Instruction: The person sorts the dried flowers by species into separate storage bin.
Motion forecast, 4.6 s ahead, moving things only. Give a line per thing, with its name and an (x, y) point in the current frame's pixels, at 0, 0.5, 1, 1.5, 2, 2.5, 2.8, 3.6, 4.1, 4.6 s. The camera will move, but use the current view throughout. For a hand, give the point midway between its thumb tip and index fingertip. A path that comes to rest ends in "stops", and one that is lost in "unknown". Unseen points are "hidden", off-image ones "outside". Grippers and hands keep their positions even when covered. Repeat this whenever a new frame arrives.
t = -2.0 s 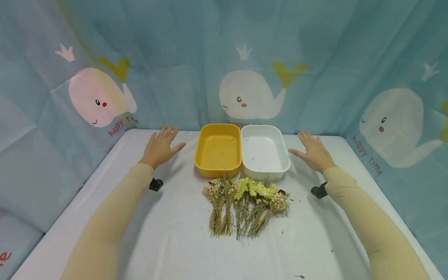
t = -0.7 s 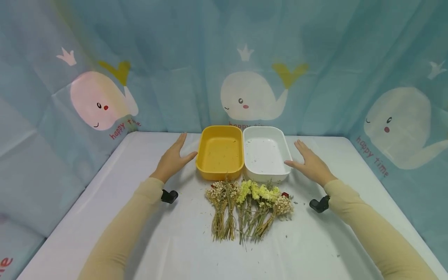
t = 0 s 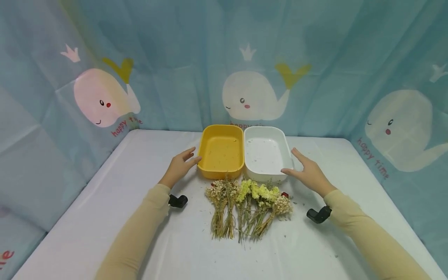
right hand: (284, 160) (281, 167) (279, 177) (277, 191) (277, 200) (275, 210) (274, 217) (267, 224) (266, 221) (263, 217)

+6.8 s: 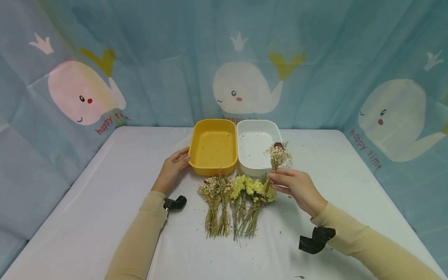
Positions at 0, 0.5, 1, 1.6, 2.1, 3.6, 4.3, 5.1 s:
cream dried flower bunch with red bud: (276, 164) (270, 156) (263, 150) (256, 144) (257, 140) (252, 149) (252, 152) (252, 152)
right hand: (269, 174) (263, 167) (258, 160) (252, 152) (252, 148) (247, 157) (247, 159) (257, 149)

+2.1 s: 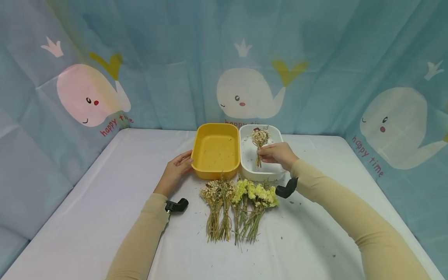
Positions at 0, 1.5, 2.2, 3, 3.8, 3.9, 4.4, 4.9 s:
cream dried flower bunch with red bud: (260, 144) (254, 153) (254, 156) stops
right hand: (254, 152) (249, 160) (249, 163) (259, 153) (270, 178) (271, 181) (269, 199) (264, 212)

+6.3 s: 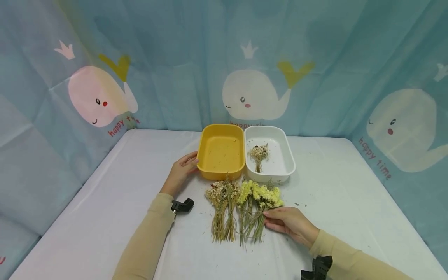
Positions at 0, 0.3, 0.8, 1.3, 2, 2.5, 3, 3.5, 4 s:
yellow dried flower bunch: (265, 208) (265, 207) (270, 207) (276, 196) (260, 163) (249, 154) (238, 144) (231, 137) (220, 138)
right hand: (259, 215) (259, 214) (264, 214) (269, 202) (254, 169) (243, 158) (232, 148) (225, 139) (214, 139)

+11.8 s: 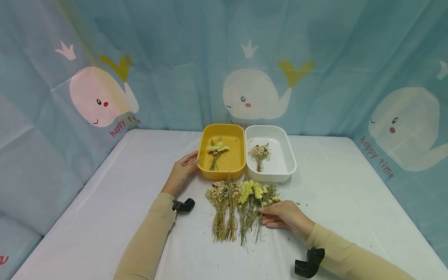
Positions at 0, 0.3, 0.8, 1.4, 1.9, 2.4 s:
right hand: (255, 213) (256, 214) (260, 213) (264, 209) (264, 202) (263, 204)

